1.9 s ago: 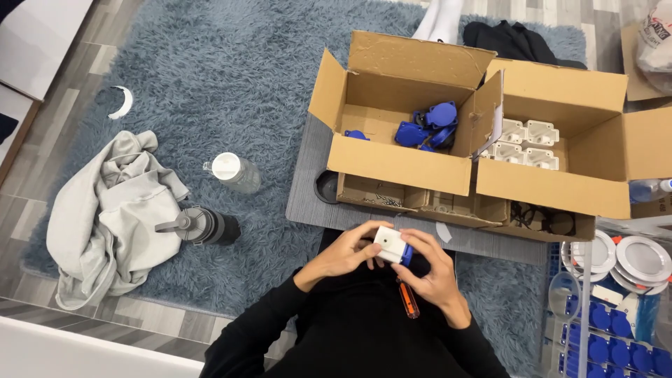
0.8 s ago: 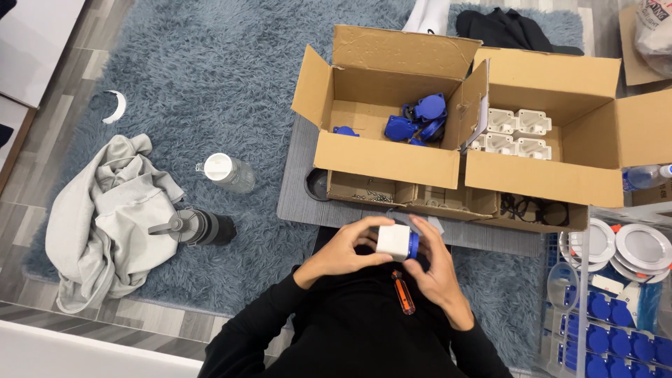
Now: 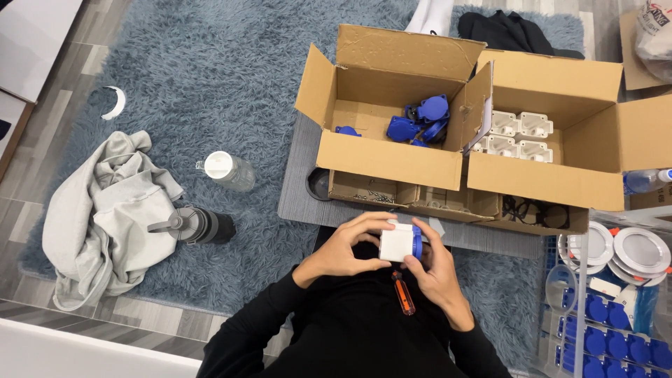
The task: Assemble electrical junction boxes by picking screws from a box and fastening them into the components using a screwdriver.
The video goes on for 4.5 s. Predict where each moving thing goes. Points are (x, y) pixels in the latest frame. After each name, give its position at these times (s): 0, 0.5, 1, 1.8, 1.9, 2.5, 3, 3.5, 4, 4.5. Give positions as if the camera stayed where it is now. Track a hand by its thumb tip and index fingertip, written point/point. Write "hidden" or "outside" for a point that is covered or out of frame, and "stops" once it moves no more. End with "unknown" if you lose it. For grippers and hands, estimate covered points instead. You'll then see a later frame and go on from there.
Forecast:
left hand: (390, 267)/(396, 225) (387, 255)/(392, 219) (390, 264)/(395, 221) (386, 251)/(394, 220) (387, 257)/(393, 225) (386, 256)/(392, 215) (387, 259)/(393, 220) (391, 266)/(398, 235) (388, 261)/(394, 225) (383, 250)/(391, 215)
right hand: (406, 256)/(416, 221) (396, 261)/(406, 229) (400, 260)/(404, 232) (396, 264)/(404, 240) (397, 265)/(406, 237) (398, 265)/(404, 236) (399, 262)/(410, 227) (404, 261)/(407, 223) (396, 263)/(407, 228) (397, 262)/(403, 234)

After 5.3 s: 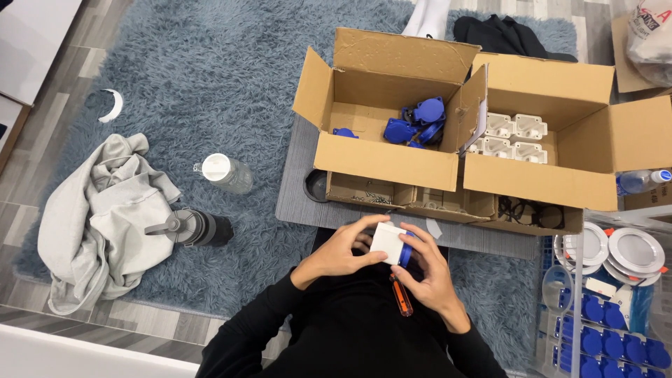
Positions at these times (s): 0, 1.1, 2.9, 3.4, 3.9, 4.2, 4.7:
assembled white junction box with blue lid: (391, 246) (391, 240) hidden (619, 306) (628, 313) stops
blue socket cover with black terminal block: (428, 110) (428, 110) hidden hidden (423, 96) (426, 103) (422, 81)
left hand: (385, 256)/(391, 218) (369, 235)/(379, 218) (415, 277)/(425, 267) (401, 178)/(408, 164) (416, 107)/(431, 78) (423, 109)/(432, 85) (421, 101)/(437, 53)
right hand: (394, 267)/(399, 236) (399, 257)/(409, 225) unknown

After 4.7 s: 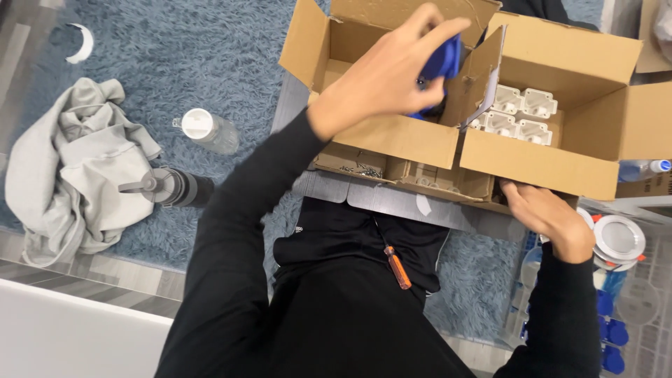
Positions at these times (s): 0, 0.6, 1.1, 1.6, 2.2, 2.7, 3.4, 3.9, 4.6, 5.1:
blue socket cover with black terminal block: (441, 60) (386, 234) (384, 224) (385, 218) (387, 212) (397, 204) (402, 213) stops
black rubber gasket: hidden hidden hidden hidden (515, 236) (408, 233) (403, 216) stops
left hand: (435, 80)/(461, 25) (386, 250)/(398, 223) (398, 241)/(396, 218) (399, 239)/(394, 212) (401, 234)/(395, 206) (391, 232)/(399, 230) (396, 223)/(400, 221) (392, 221)/(396, 221) stops
right hand: (506, 179)/(510, 179) (505, 181)/(498, 166) (499, 195)/(508, 175) (503, 195)/(517, 171) (523, 228)/(523, 222) (416, 230)/(423, 221) (407, 229)/(412, 224) (408, 226)/(410, 224) stops

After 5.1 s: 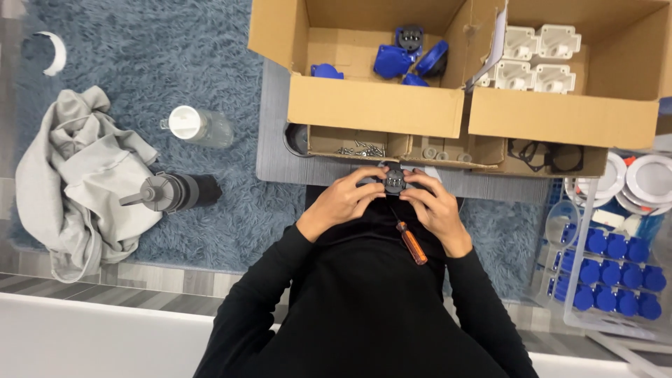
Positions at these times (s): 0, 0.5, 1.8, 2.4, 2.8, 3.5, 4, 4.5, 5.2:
blue socket cover with black terminal block: (394, 182) (392, 180) (390, 189) (384, 206) (379, 207) (391, 203) (389, 200) stops
black rubber gasket: (394, 180) (392, 178) (391, 187) (384, 206) (379, 207) (393, 203) hidden hidden hidden
left hand: (383, 193)/(384, 191) (389, 198)/(378, 184) (386, 204)/(383, 183) (384, 219)/(388, 190) (378, 221)/(388, 189) (379, 201)/(403, 179) (384, 205)/(400, 172) (389, 206)/(401, 174) (385, 202)/(396, 170)
right hand: (403, 193)/(402, 193) (402, 195)/(401, 192) (408, 286)/(402, 280) (405, 323)/(399, 318) (432, 335)/(425, 328) (407, 204)/(408, 187) (399, 204)/(396, 195) (400, 203)/(396, 191) (422, 199)/(418, 188)

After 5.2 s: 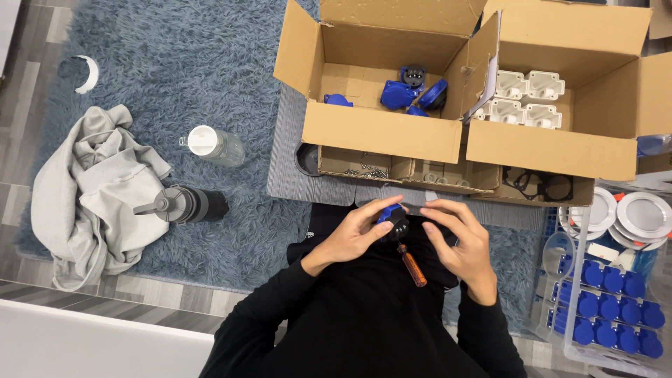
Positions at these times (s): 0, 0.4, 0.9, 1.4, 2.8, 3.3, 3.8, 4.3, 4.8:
blue socket cover with black terminal block: (393, 220) (393, 214) (392, 215) (388, 212) (396, 221) (394, 220) (380, 220) stops
white plastic junction box housing: (545, 85) (545, 85) (545, 85) (550, 83) (397, 216) (395, 215) (383, 205) stops
left hand: (390, 223)/(401, 193) (392, 231)/(395, 187) (392, 240)/(391, 199) (392, 235)/(394, 198) (401, 244)/(399, 203) (400, 240)/(400, 201) (396, 234)/(395, 189) (390, 229)/(386, 193) (394, 230)/(390, 193)
right hand: (426, 221)/(422, 210) (466, 209)/(465, 199) (575, 99)/(573, 88) (559, 99)/(556, 93) (398, 235)/(419, 199) (396, 233)/(413, 204) (385, 234)/(395, 211) (449, 184)/(449, 172) (429, 164)/(443, 185)

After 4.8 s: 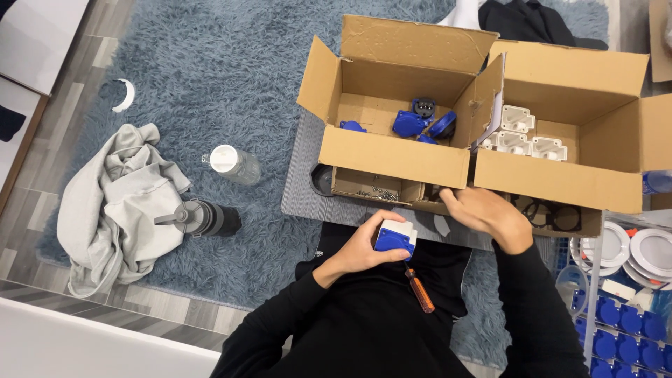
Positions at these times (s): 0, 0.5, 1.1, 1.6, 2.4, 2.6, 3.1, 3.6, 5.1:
blue socket cover with black terminal block: (394, 243) (393, 239) (391, 239) (387, 238) (386, 238) (386, 240) (397, 245) (392, 237) (401, 228)
small translucent grommet: hidden hidden hidden (431, 236) (413, 236) (412, 238) (417, 237) hidden hidden
orange-handled screwdriver: (419, 291) (419, 291) (419, 291) (419, 291) (419, 291) (419, 291) (419, 291) (419, 291) (430, 278)
right hand: (441, 193)/(454, 213) (438, 195)/(446, 215) (445, 200)/(452, 206) (429, 240)/(428, 230) (414, 242)/(413, 235) (413, 243)/(413, 239) (420, 230)/(415, 226) (412, 285)/(417, 285) (431, 298)/(428, 283)

